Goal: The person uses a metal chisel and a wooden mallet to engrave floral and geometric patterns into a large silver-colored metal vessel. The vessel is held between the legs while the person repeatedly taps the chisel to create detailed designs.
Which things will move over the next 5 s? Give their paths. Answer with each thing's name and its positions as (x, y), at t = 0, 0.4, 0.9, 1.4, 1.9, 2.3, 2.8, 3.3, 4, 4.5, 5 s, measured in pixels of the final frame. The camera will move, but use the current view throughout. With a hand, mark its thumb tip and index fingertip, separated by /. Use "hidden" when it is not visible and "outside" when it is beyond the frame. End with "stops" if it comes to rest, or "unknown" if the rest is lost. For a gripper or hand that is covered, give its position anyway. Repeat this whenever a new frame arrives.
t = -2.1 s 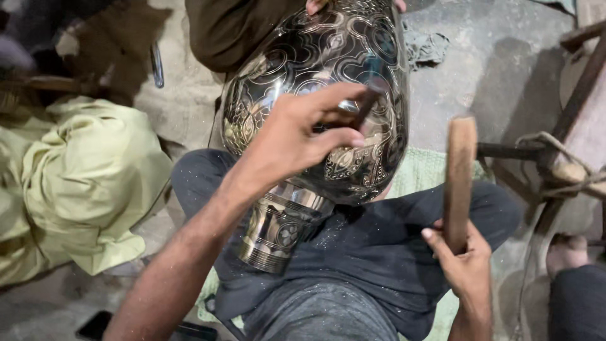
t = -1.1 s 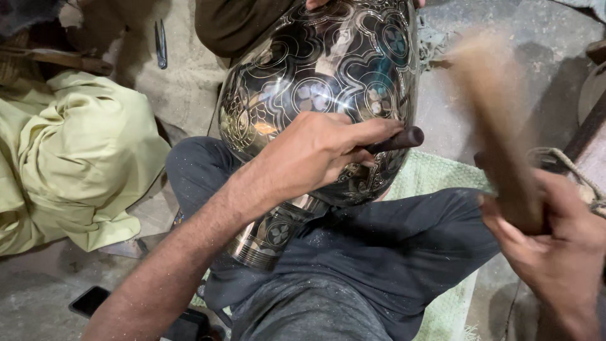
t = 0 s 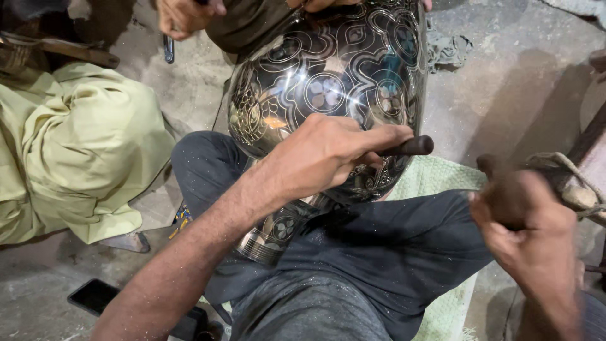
dark metal chisel: (400, 149) (398, 151) (401, 160) (398, 161) (302, 89) (162, 176) (223, 120) (276, 133) (275, 131) hidden hidden
flat wooden mallet stick: (516, 194) (457, 155) (546, 152) (452, 155) (552, 175) (570, 216) (493, 178) (454, 139) (346, 64) (300, 125) (305, 117)
left hand: (359, 150)/(407, 130) (359, 157)/(408, 133) (357, 164)/(406, 143) (358, 159)/(402, 144) (309, 120)/(319, 97) (179, 174)/(166, 162) (245, 132)/(229, 108) (293, 141)/(276, 112) (289, 137)/(277, 113) (306, 147)/(308, 149) (306, 142)/(298, 130)
right hand: (476, 197)/(495, 192) (462, 197)/(481, 192) (470, 190)/(487, 185) (489, 194)/(497, 179) (507, 216)/(528, 209) (482, 236)/(493, 239) (473, 250)/(498, 230) (517, 196)/(527, 154) (450, 117)/(458, 85) (365, 131)/(371, 88) (379, 139)/(378, 86)

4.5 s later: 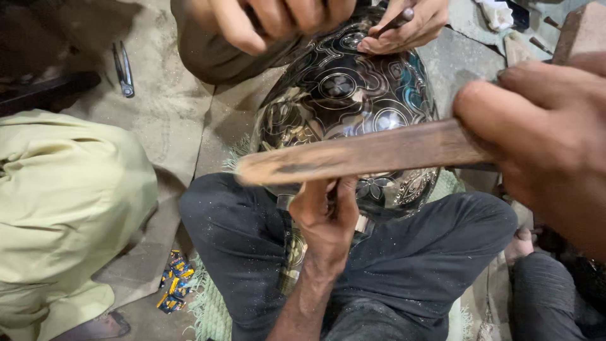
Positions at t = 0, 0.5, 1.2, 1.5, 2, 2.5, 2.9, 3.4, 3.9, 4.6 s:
dark metal chisel: hidden hidden hidden hidden (338, 156) (352, 151) (363, 146) (377, 140) (409, 172) (410, 177)
flat wooden mallet stick: (374, 153) (370, 145) (353, 150) (306, 130) (291, 89) (282, 115) (401, 121) (530, 80) (550, 131) (494, 215)
left hand: (346, 172)/(347, 174) (350, 168)/(343, 158) (346, 169)/(338, 156) (342, 168)/(346, 165) (356, 167)/(346, 151) (350, 169)/(343, 167) (352, 154)/(352, 134) (365, 160)/(377, 123) (381, 169)/(407, 166) (372, 171)/(423, 166)
right hand: (452, 154)/(463, 119) (458, 159)/(460, 116) (460, 130)/(461, 119) (460, 138)/(462, 118) (464, 124)/(463, 90) (470, 141)/(457, 120) (510, 139)/(508, 114) (561, 162)/(565, 156) (514, 226)/(527, 211) (476, 250)/(496, 243)

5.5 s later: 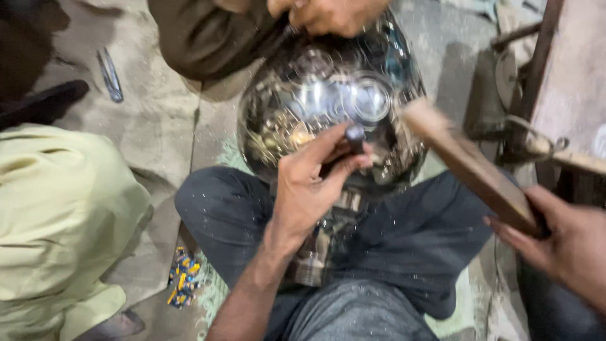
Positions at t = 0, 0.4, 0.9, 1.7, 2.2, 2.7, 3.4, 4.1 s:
dark metal chisel: (355, 140) (354, 156) (356, 158) (360, 160) hidden hidden hidden hidden
flat wooden mallet stick: (473, 169) (473, 146) (419, 145) (445, 138) (352, 161) (385, 172) (335, 173) (343, 192)
left hand: (360, 158)/(356, 120) (356, 162)/(357, 139) (360, 161)/(355, 144) (363, 163)/(361, 147) (338, 167)/(334, 165) (335, 171)/(335, 174) (343, 170)/(339, 158) (352, 188)/(348, 169)
right hand: (491, 225)/(505, 205) (521, 197)/(523, 172) (507, 169)/(516, 135) (510, 179)/(514, 150) (470, 184)/(488, 160) (477, 194)/(485, 171) (484, 191)/(485, 167) (491, 191)/(490, 171)

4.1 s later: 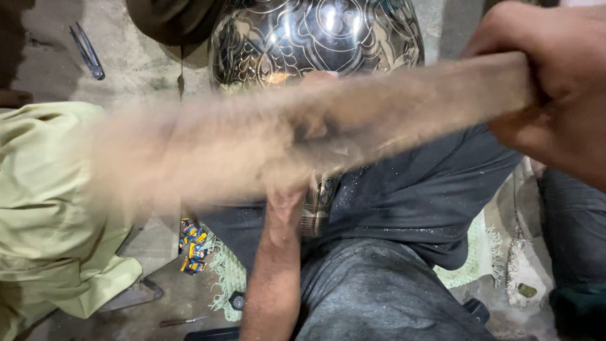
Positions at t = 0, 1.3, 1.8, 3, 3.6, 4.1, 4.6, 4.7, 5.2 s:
dark metal chisel: hidden hidden (233, 81) hidden (303, 121) (322, 111) (330, 154) stops
flat wooden mallet stick: (317, 128) (444, 100) (471, 80) (347, 115) (353, 46) (356, 51) (344, 111) (265, 179) (334, 128)
left hand: (327, 123)/(319, 102) (344, 97)/(358, 63) (279, 83)/(251, 71) (335, 110)/(315, 98) (329, 108)/(300, 99) (343, 100)/(325, 92) (356, 110)/(312, 95) (354, 107)/(320, 92) (355, 107)/(340, 87)
right hand: (482, 97)/(477, 71) (502, 139)/(524, 118) (500, 136)/(518, 106) (462, 57)/(454, 34) (472, 28)/(489, 9) (484, 40)/(497, 2) (451, 78)/(455, 41) (451, 74)/(457, 34) (468, 64)/(451, 27)

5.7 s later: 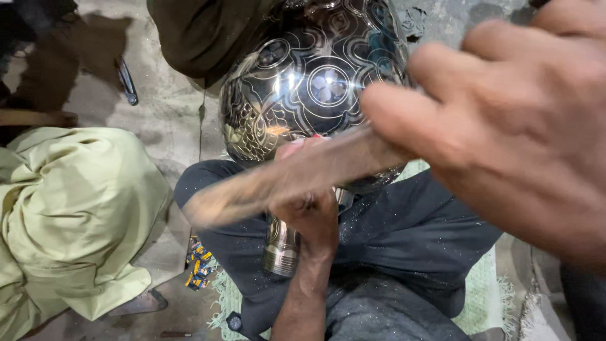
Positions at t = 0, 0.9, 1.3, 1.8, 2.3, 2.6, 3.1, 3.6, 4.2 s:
dark metal chisel: (303, 201) (301, 160) (313, 153) (300, 156) (287, 159) (279, 160) (294, 155) (294, 154) (225, 110)
flat wooden mallet stick: (303, 175) (298, 201) (376, 76) (261, 141) (277, 157) (357, 96) (368, 89) (291, 96) (379, 113)
left hand: (317, 159)/(304, 144) (324, 169)/(312, 147) (329, 154)/(315, 138) (326, 160)/(331, 160) (324, 154)/(326, 157) (310, 156)/(291, 148) (320, 152)/(299, 140) (318, 152)/(302, 143) (248, 124)/(222, 89)
right hand: (420, 140)/(400, 108) (419, 126)/(401, 107) (492, 91)/(475, 49) (466, 97)/(439, 81) (457, 106)/(435, 80) (472, 103)/(469, 80) (484, 94)/(462, 64) (451, 61)/(406, 48) (446, 183)/(453, 129)

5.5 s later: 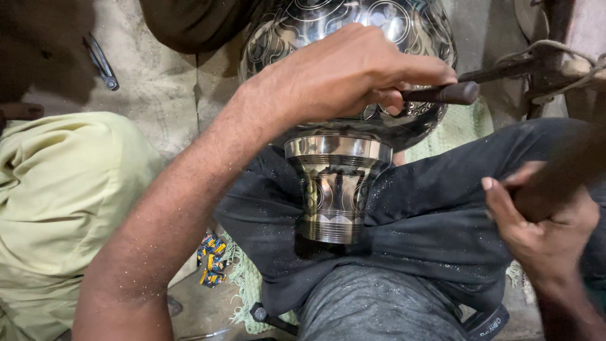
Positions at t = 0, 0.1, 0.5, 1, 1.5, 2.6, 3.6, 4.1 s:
dark metal chisel: (436, 95) (432, 95) (433, 97) (434, 101) (431, 100) (418, 115) (397, 93) (400, 87)
flat wooden mallet stick: (563, 175) (500, 114) (552, 174) (489, 110) (501, 110) (523, 119) (473, 101) (499, 75)
left hand: (403, 91)/(449, 74) (402, 95)/(447, 75) (406, 105)/(451, 75) (408, 105)/(446, 77) (408, 105)/(442, 81) (390, 106)/(440, 95) (381, 114)/(407, 78) (377, 100)/(402, 68)
right hand: (481, 183)/(510, 178) (479, 180)/(507, 177) (475, 181)/(501, 177) (473, 183)/(496, 159) (479, 171)/(504, 178) (477, 163)/(499, 160) (482, 166)/(507, 139) (531, 138)/(543, 144)

